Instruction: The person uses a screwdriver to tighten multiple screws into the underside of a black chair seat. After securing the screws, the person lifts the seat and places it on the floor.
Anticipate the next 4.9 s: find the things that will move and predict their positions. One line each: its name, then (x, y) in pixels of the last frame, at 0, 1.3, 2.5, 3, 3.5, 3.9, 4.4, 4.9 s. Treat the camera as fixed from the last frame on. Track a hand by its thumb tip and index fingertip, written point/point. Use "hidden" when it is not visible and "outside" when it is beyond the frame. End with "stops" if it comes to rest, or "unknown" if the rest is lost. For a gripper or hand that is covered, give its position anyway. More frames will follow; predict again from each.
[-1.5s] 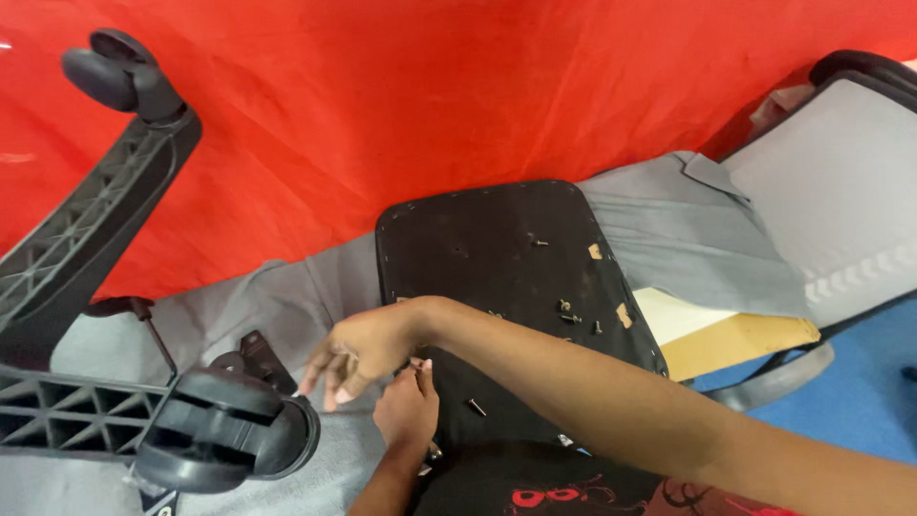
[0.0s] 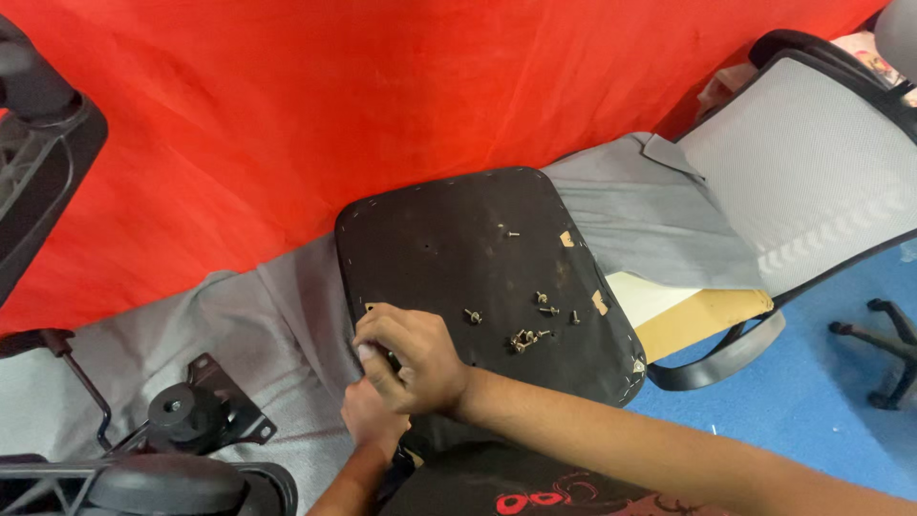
black-handled screwdriver: (390, 361) (384, 365) (393, 353) (402, 347) (385, 356) (395, 351) (395, 354) (394, 360)
left hand: (411, 376)/(398, 385) (397, 387)/(394, 373) (405, 409)/(401, 404) (411, 388)/(390, 385) (409, 389)/(406, 382) (412, 382)/(395, 385) stops
right hand: (365, 348)/(363, 342) (374, 333)/(337, 328) (379, 317)/(357, 323) (383, 340)/(393, 330) (379, 315)/(349, 340) (389, 304)/(369, 333) (386, 307)/(376, 315) (383, 321)/(374, 331)

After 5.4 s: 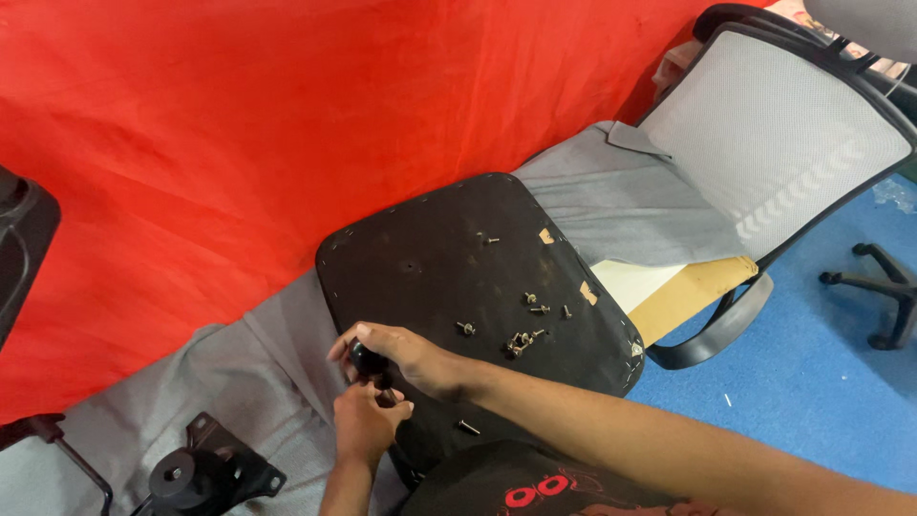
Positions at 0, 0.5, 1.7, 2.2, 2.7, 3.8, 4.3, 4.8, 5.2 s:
black-handled screwdriver: (374, 370) (379, 390) (397, 365) (393, 375) (394, 357) (383, 380) (385, 368) (384, 389) (388, 375)
left hand: (406, 405)/(395, 402) (404, 406)/(387, 371) (415, 409)/(404, 412) (413, 402)/(404, 396) (410, 390)/(399, 388) (410, 395)/(399, 396) (411, 397)/(405, 392) (413, 396)/(399, 393) (415, 393)/(407, 390)
right hand: (364, 326)/(341, 363) (355, 361)/(359, 373) (391, 320)/(374, 352) (378, 343)/(382, 354) (382, 310)/(374, 337) (356, 357)/(367, 360) (369, 324)/(349, 360) (348, 371)/(347, 376) (358, 344)/(352, 369)

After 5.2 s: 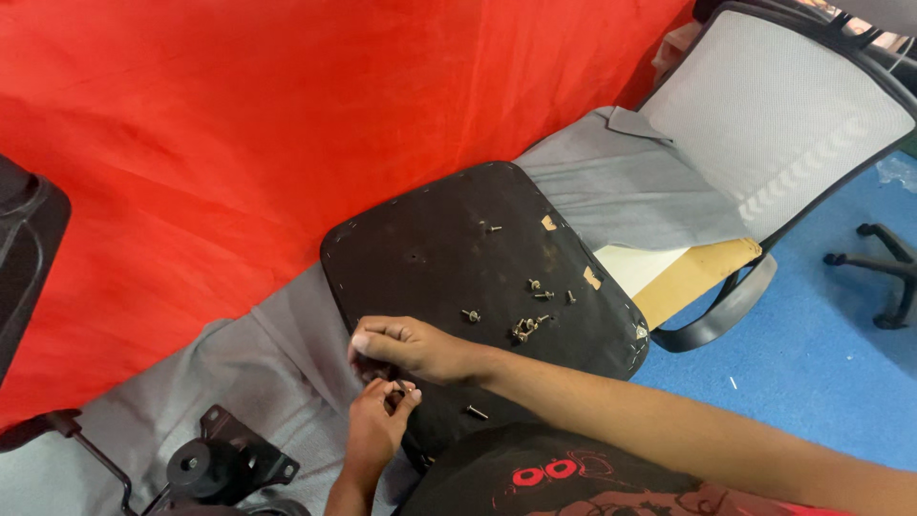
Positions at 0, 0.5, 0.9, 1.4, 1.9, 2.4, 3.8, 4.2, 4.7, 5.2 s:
black-handled screwdriver: (390, 373) (393, 378) (395, 376) (400, 378) (397, 372) (381, 380) hidden (397, 408) (403, 402) (408, 395)
left hand: (418, 392)/(410, 389) (421, 399)/(413, 398) (423, 401)/(418, 397) (423, 400)/(415, 404) (423, 396)/(416, 397) (418, 397)/(406, 406) (413, 400)/(405, 380) (414, 405)/(402, 404) (423, 413)/(417, 387) (428, 396)/(415, 403)
right hand: (359, 340)/(353, 365) (365, 342)/(359, 369) (369, 344)/(367, 365) (373, 349)/(371, 362) (373, 336)/(367, 361) (357, 399)/(376, 384) (399, 401)/(387, 391) (417, 415)/(407, 391) (416, 473)/(375, 444) (335, 376)/(367, 393)

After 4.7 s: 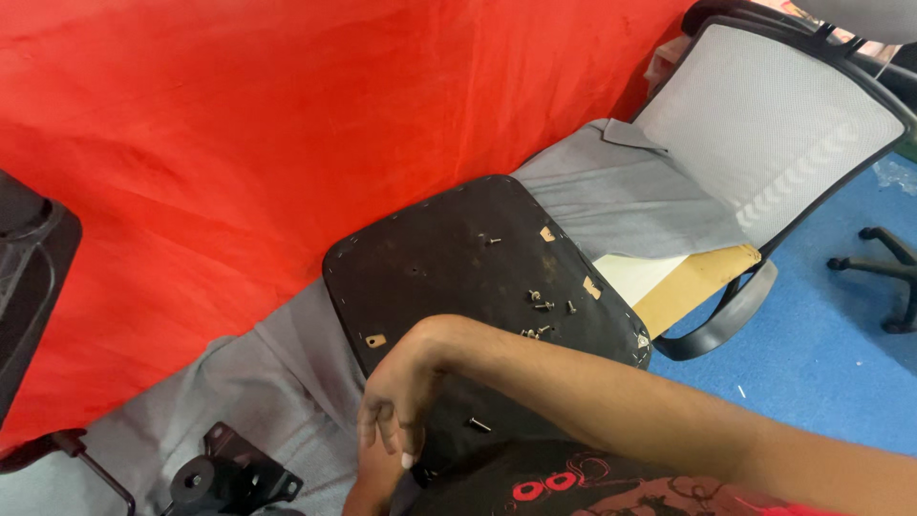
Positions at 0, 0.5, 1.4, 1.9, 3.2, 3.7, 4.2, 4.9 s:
left hand: (417, 415)/(408, 390) (419, 397)/(407, 405) (423, 371)/(395, 348) (405, 387)/(415, 365) (410, 385)/(400, 361) (416, 364)/(391, 335) (409, 375)/(396, 340) (429, 362)/(377, 339)
right hand: (413, 473)/(370, 450) (323, 385)/(357, 400) (310, 397)/(330, 376) (337, 468)/(331, 420) (303, 417)/(337, 380) (297, 409)/(337, 377) (306, 411)/(346, 381) (286, 373)/(346, 371)

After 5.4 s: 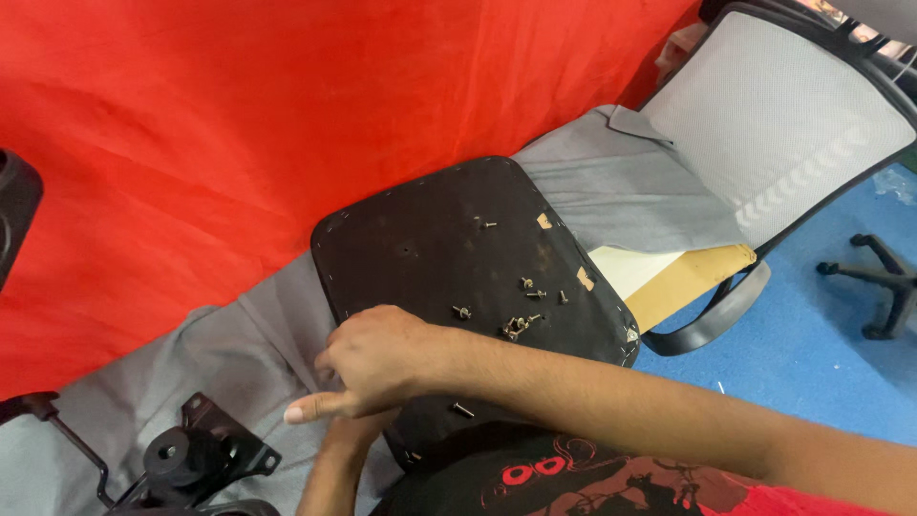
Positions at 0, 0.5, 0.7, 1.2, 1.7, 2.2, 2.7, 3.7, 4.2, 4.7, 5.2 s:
left hand: (411, 371)/(405, 338) (405, 358)/(392, 342) (407, 360)/(386, 350) (407, 383)/(403, 358) (412, 366)/(388, 346) (407, 352)/(392, 328) (412, 348)/(397, 321) (406, 343)/(383, 319) (398, 339)/(378, 313) (404, 339)/(389, 304) (412, 376)/(406, 346)
right hand: (299, 427)/(342, 383) (299, 428)/(333, 376) (294, 409)/(338, 367) (315, 449)/(332, 389) (283, 403)/(340, 367) (289, 409)/(340, 376) (296, 398)/(339, 366) (286, 369)/(340, 367) (291, 385)/(343, 362) (292, 348)/(320, 329) (286, 407)/(316, 384)

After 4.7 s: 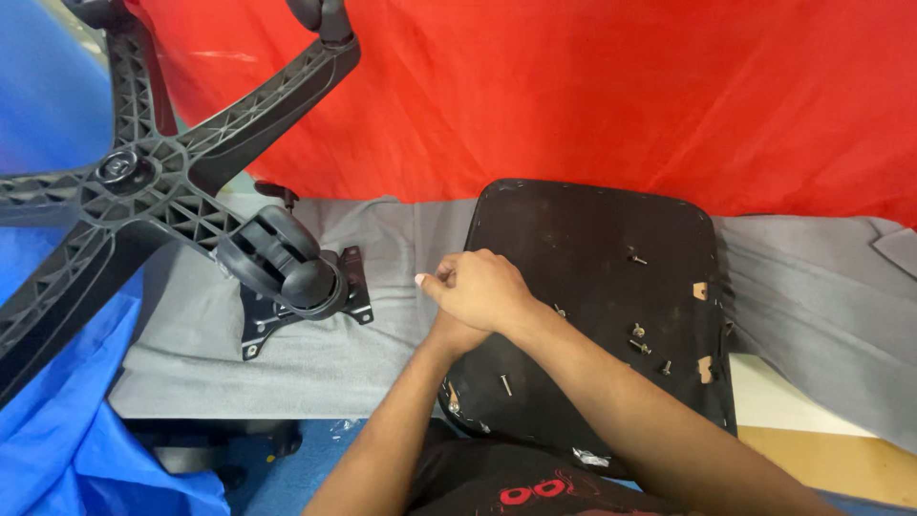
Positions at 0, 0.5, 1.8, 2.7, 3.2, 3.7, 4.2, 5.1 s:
left hand: (506, 302)/(496, 272) (510, 335)/(507, 310) (497, 353)/(491, 332) (472, 332)/(472, 322) (512, 338)/(492, 315) (511, 350)/(500, 315) (509, 346)/(504, 312) (518, 344)/(507, 319)
right hand: (421, 283)/(441, 277) (413, 324)/(434, 318) (427, 412)/(431, 377) (416, 391)/(425, 363) (413, 337)/(430, 332) (426, 380)/(425, 356) (430, 387)/(432, 358) (435, 373)/(438, 355)

